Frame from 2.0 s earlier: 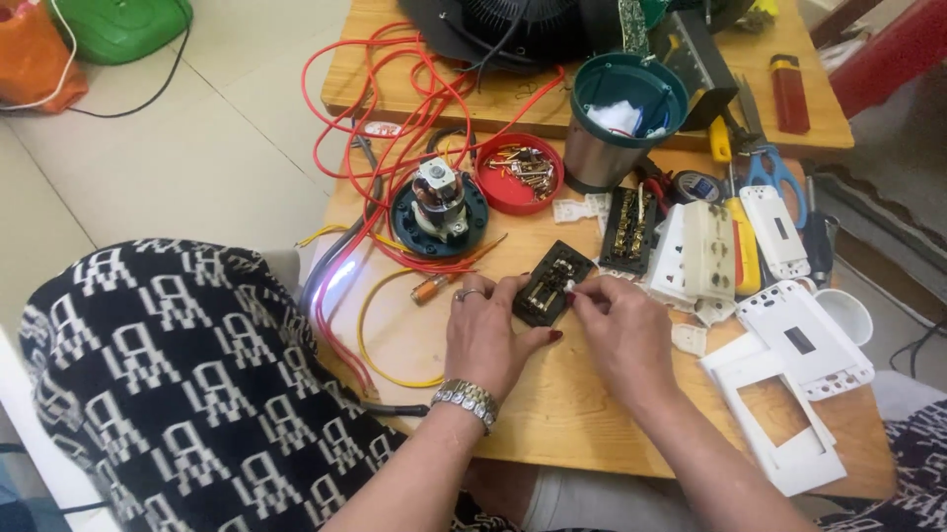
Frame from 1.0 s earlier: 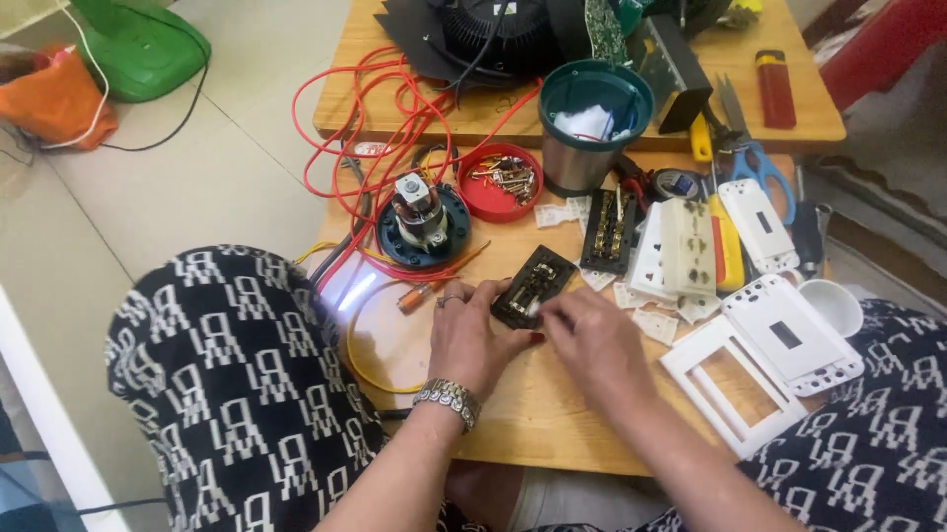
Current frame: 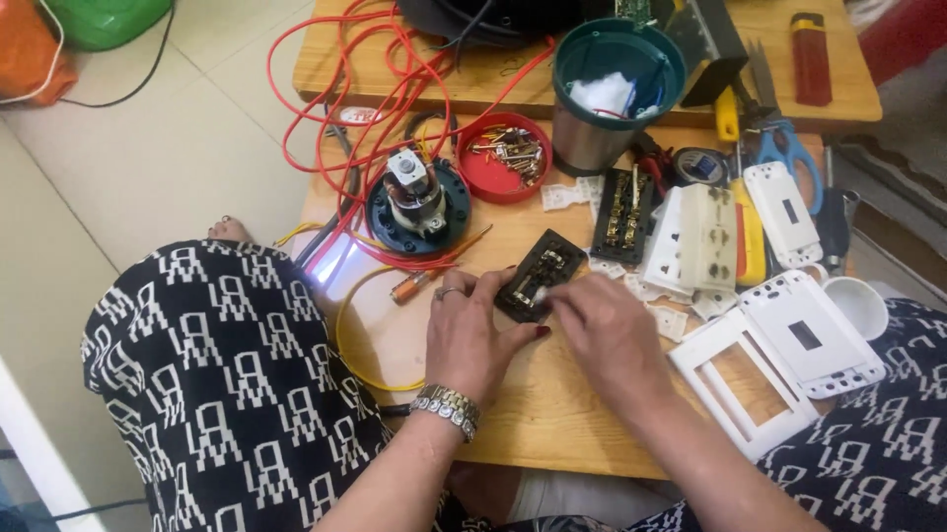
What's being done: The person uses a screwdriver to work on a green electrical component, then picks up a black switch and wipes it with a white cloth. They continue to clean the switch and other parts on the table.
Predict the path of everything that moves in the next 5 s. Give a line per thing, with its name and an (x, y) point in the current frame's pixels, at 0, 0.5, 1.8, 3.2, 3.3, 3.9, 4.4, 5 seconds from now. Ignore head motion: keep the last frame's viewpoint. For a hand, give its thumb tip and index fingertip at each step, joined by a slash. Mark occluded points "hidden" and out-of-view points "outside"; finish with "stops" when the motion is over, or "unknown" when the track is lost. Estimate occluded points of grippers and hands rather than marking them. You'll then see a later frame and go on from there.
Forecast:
small white cloth wad: (542, 296) (537, 294) (562, 281) (561, 296) (563, 293) (567, 293) (562, 281) (560, 283)
left hand: (540, 333)/(510, 275) (541, 334)/(511, 276) (553, 351)/(507, 287) (566, 335)/(514, 231) stops
right hand: (555, 303)/(549, 297) (548, 303)/(542, 296) (571, 293)/(569, 283) (573, 303)/(570, 303) (572, 297)/(573, 296) (573, 297)/(576, 298) (569, 288)/(572, 284) (569, 289)/(571, 286)

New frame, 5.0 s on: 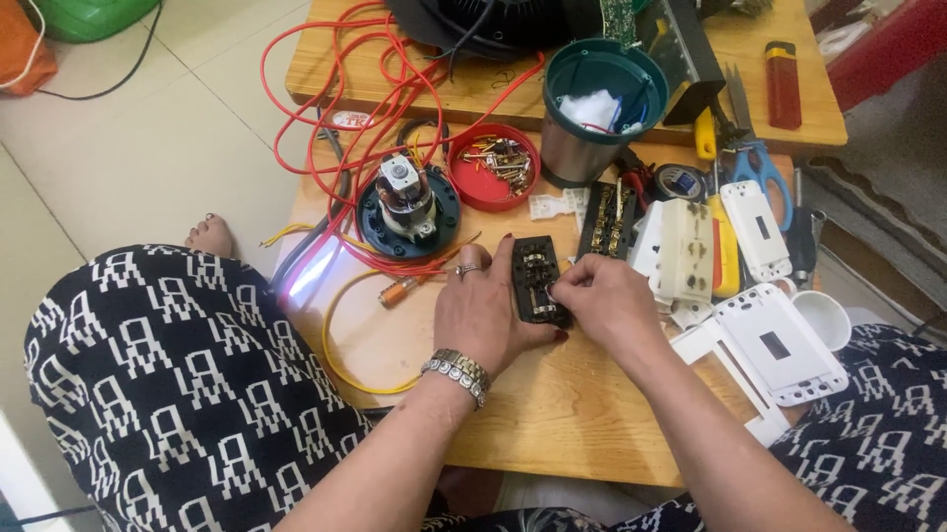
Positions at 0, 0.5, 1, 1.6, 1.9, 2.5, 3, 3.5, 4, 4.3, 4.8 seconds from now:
small white cloth wad: (550, 290) (551, 297) (573, 276) (568, 294) (562, 299) (559, 290) (553, 285) (553, 286) (573, 286) (566, 287) (566, 292)
left hand: (555, 335)/(504, 239) (554, 335)/(503, 238) (563, 332)/(500, 239) (549, 337)/(502, 236) (543, 337)/(504, 237) (541, 333)/(499, 233) (547, 333)/(496, 235) (546, 323)/(490, 231) (548, 321)/(489, 229) stops
right hand: (560, 296)/(561, 293) (560, 301)/(562, 302) (581, 288)/(580, 285) (580, 308)/(572, 292) (577, 311)/(566, 305) (578, 303)/(566, 297) (572, 294)/(562, 293) (571, 299)/(565, 297) (582, 297)/(580, 281) (576, 298)/(568, 290) (580, 302)/(568, 293)

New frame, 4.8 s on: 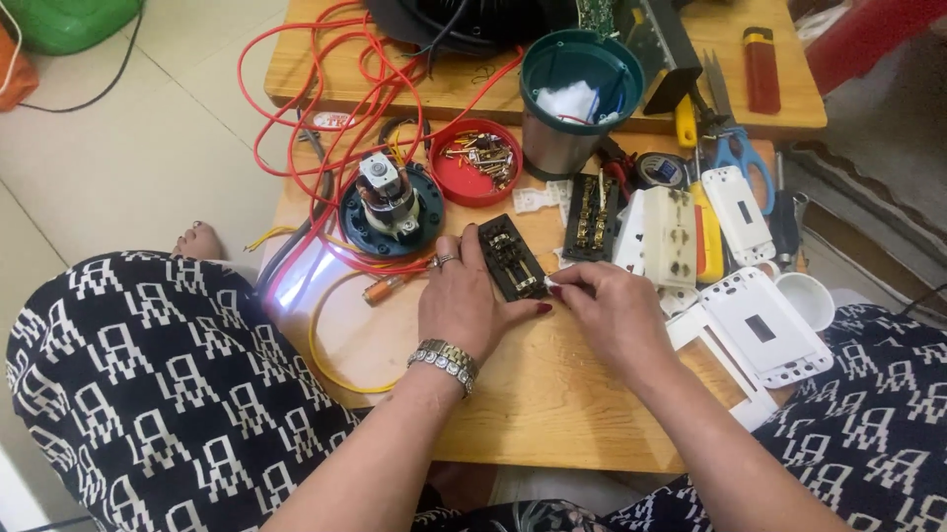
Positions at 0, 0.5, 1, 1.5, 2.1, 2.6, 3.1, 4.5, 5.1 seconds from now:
black switch base with brass contacts: (512, 260) (512, 268) (527, 296) (519, 286) (515, 279) stops
small white cloth wad: (550, 282) (563, 295) (573, 272) (557, 267) (552, 272) (551, 277) (554, 274) (555, 279) (539, 285)
left hand: (541, 310)/(466, 226) (544, 325)/(465, 240) (522, 332)/(518, 257) (509, 313)/(503, 262) (506, 307)/(498, 255) (503, 307)/(495, 255) (502, 308)/(496, 254) (507, 319)/(482, 266) (507, 315)/(482, 265)
right hand: (565, 291)/(553, 283) (572, 308)/(562, 296) (583, 290)/(576, 266) (570, 280)/(561, 272) (565, 286)/(559, 279) (564, 291)/(560, 286) (564, 281)/(560, 280) (558, 291)/(560, 283) (550, 290)/(546, 288)

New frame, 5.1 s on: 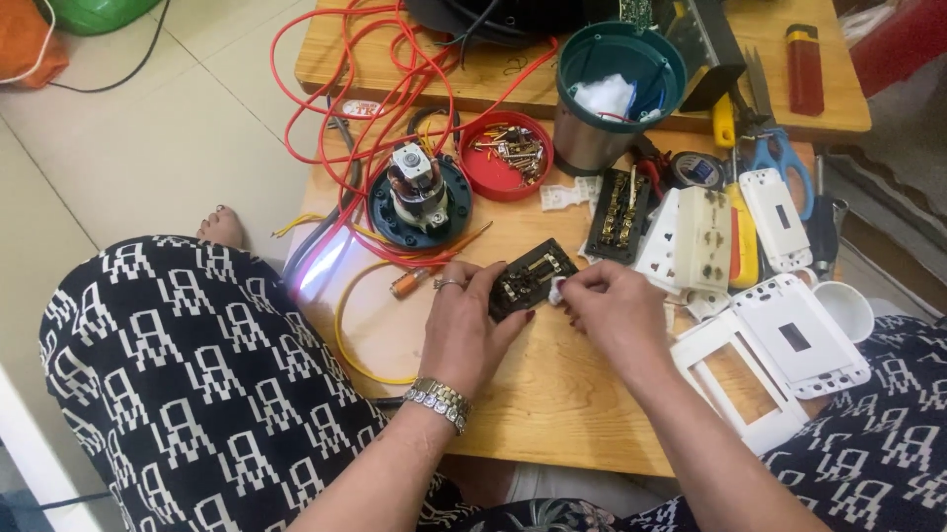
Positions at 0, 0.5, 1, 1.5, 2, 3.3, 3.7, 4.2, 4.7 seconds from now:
small white cloth wad: (558, 290) (555, 287) (545, 290) (547, 297) (567, 294) (559, 288) (560, 299) (539, 270) (536, 268)
right hand: (570, 295)/(564, 292) (570, 289)/(568, 289) (557, 297)/(558, 299) (565, 299)/(563, 301) (586, 298)/(583, 297) (578, 299)/(578, 298) (578, 304)/(576, 305) (552, 282)/(553, 274) (549, 278)/(547, 275)

